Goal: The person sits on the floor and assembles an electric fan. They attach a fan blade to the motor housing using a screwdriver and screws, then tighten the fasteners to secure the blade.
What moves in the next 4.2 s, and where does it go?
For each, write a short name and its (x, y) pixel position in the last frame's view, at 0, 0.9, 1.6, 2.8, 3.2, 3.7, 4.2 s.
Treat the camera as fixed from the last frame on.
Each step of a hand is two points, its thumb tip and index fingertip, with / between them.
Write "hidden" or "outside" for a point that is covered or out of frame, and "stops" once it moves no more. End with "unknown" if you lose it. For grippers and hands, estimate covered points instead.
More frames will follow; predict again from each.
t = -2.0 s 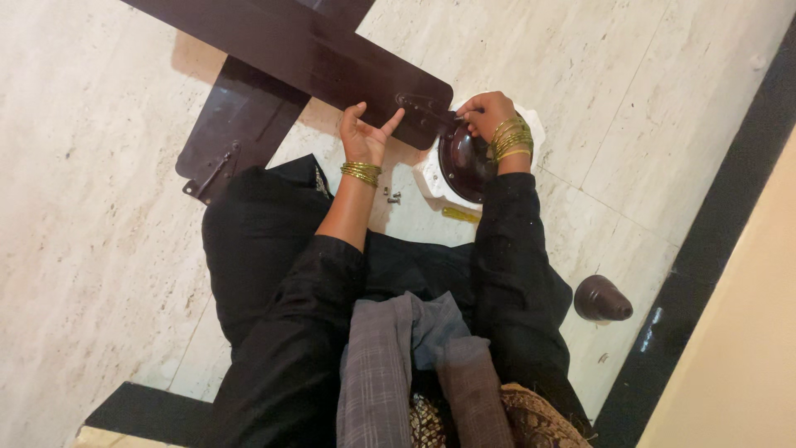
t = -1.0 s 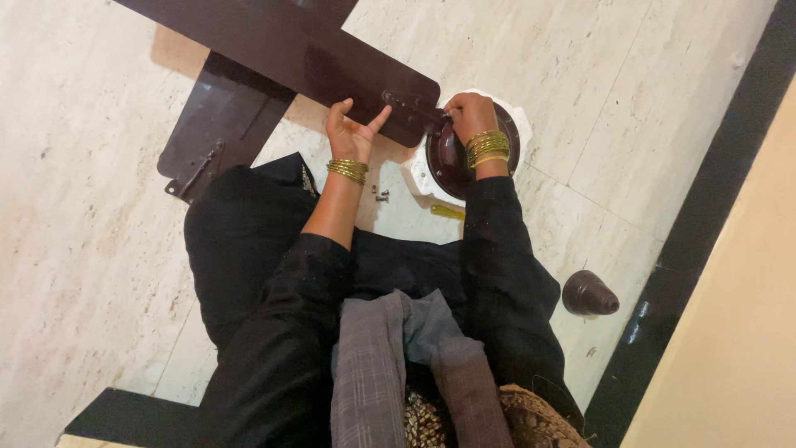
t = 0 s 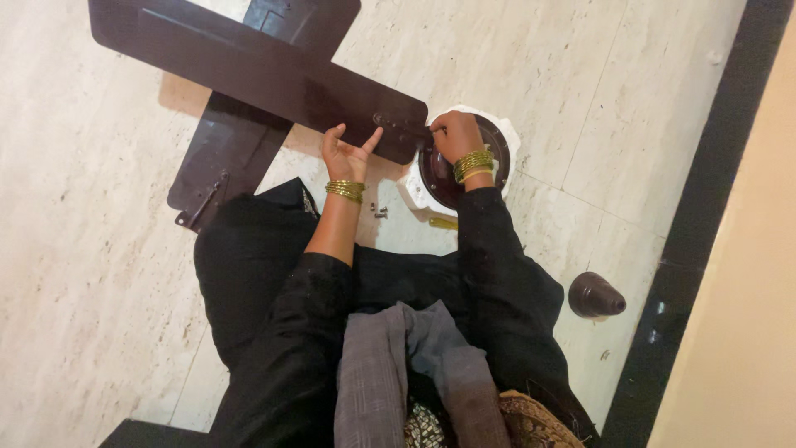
dark brown fan blade: (259, 73) (265, 71) (265, 72) (265, 70) (268, 74) (279, 75) (285, 81)

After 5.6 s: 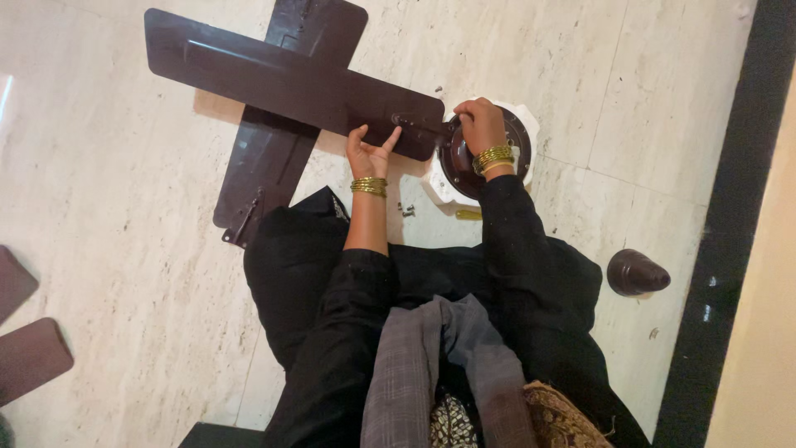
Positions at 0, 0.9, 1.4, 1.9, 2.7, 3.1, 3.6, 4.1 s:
dark brown fan blade: (296, 85) (259, 106) (261, 103) (295, 74) (305, 72) (303, 74) (301, 72) (303, 78)
small metal screw: (438, 90) (438, 90) (458, 99) (479, 109) (461, 114) (453, 117) hidden hidden
left hand: (364, 126)/(362, 130) (326, 120)/(324, 103) (328, 118)/(326, 99) (353, 106)/(356, 102) (353, 108)/(358, 103) (353, 107)/(358, 103) (356, 109)/(357, 106) (358, 112)/(358, 111)
right hand: (462, 114)/(459, 110) (440, 74)/(439, 63) (434, 65)/(434, 68) (482, 112)/(483, 106) (465, 116)/(459, 116) (455, 116)/(452, 115) (458, 117)/(452, 116) (457, 111)/(453, 109)

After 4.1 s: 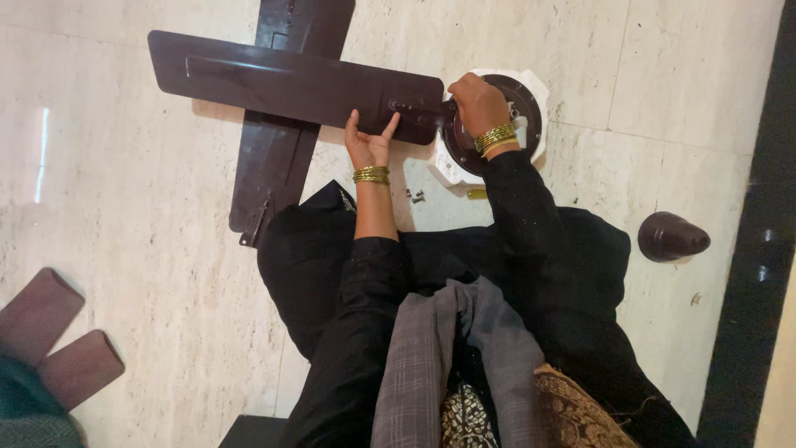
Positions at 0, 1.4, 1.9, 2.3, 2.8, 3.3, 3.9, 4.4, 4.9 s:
left hand: (356, 111)/(358, 109) (359, 113)/(360, 115) (358, 113)/(359, 111) (360, 112)/(360, 112) (362, 113)/(361, 113) (365, 115)/(365, 114) (369, 116)/(364, 114) stops
right hand: (456, 94)/(451, 92) (450, 105)/(457, 103) (440, 102)/(460, 101) (448, 105)/(457, 101) (449, 104)/(457, 100) (447, 101)/(464, 103) (450, 108)/(458, 102) (449, 102)/(471, 102) (448, 146)/(440, 132)

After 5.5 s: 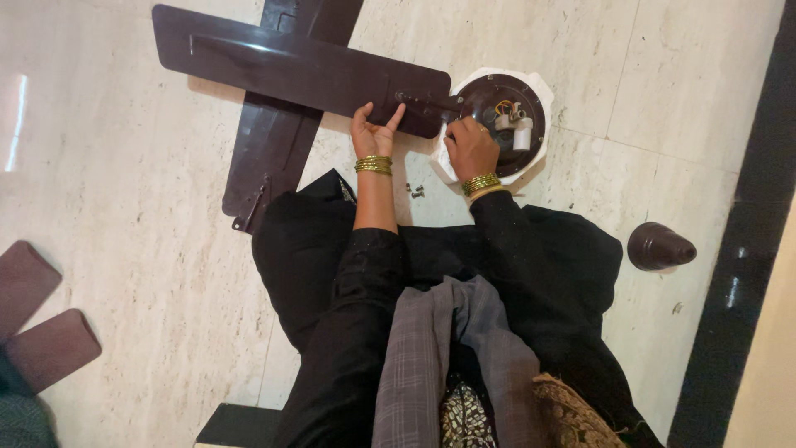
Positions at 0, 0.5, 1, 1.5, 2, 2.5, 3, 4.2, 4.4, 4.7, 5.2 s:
dark brown fan blade: (302, 71) (301, 72) (301, 71) (304, 59) (316, 67) (320, 74) (321, 77) (332, 81) stops
small metal screw: (449, 133) (449, 131) (453, 119) (453, 118) (451, 116) (448, 113) (447, 112) (450, 115) (455, 114) stops
left hand: (370, 106)/(367, 107) (366, 104)/(363, 107) (365, 105)/(362, 107) (367, 100)/(365, 102) (366, 101)/(363, 100) (366, 100)/(368, 96) (381, 120)/(340, 102) (415, 140)/(404, 121) (411, 139)/(400, 121) (401, 135)/(385, 120) (402, 135)/(388, 118)
right hand: (443, 139)/(450, 135) (447, 136)/(451, 135) (454, 120)/(458, 118) (455, 122)/(455, 120) (454, 119)/(454, 114) (445, 113)/(455, 117) (450, 114)/(453, 111) (452, 113)/(465, 115) (455, 115)/(469, 119) (455, 115)/(470, 121) (460, 119)/(461, 112)

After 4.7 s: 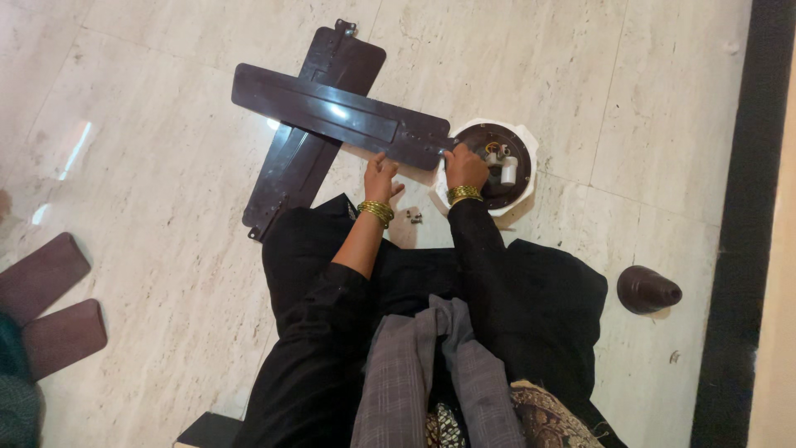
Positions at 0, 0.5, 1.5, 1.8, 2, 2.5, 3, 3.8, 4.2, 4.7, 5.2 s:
left hand: (395, 166)/(383, 154) (396, 166)/(386, 152) (398, 165)/(394, 154) (398, 167)/(396, 154) (398, 166)/(396, 154) (400, 166)/(396, 153) (400, 166)/(396, 154) (407, 167)/(405, 156) stops
right hand: (444, 151)/(457, 158) (447, 154)/(448, 149) (443, 151)/(451, 152) (443, 151)/(445, 147) (444, 154)/(452, 143) (448, 150)/(447, 141) stops

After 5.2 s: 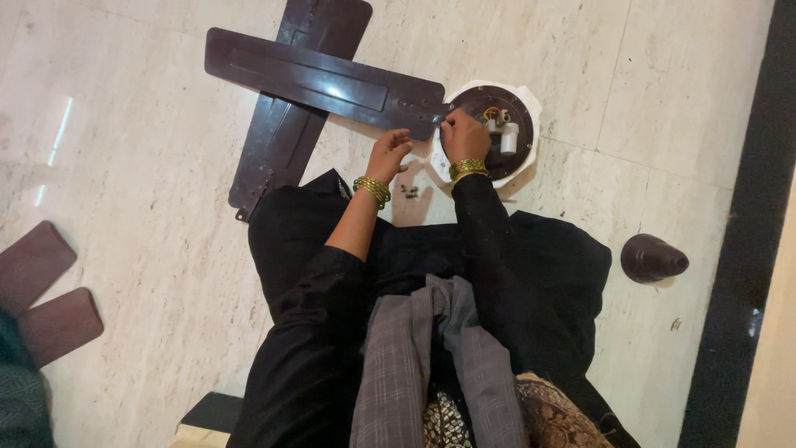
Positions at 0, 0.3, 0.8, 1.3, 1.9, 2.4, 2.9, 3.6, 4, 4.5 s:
yellow-handled screwdriver: (509, 200) (509, 200) (509, 200) (509, 200) (509, 200) (509, 200) (486, 203) (450, 183) (435, 186) (425, 147)
left hand: (409, 145)/(408, 132) (411, 146)/(411, 136) (414, 146)/(416, 136) (415, 147)/(416, 138) (415, 148)/(415, 138) (416, 148)/(415, 137) (417, 153)/(415, 138) (433, 180)/(436, 166) (437, 194)/(435, 181) (428, 150)/(427, 139)
right hand: (442, 121)/(449, 119) (438, 120)/(453, 123) (444, 124)/(445, 118) (444, 121)/(454, 119) (446, 120)/(449, 119) (445, 130)/(453, 110) (495, 220)/(500, 199) (459, 198)/(460, 185) (443, 197)/(447, 188) (457, 173)/(463, 170)

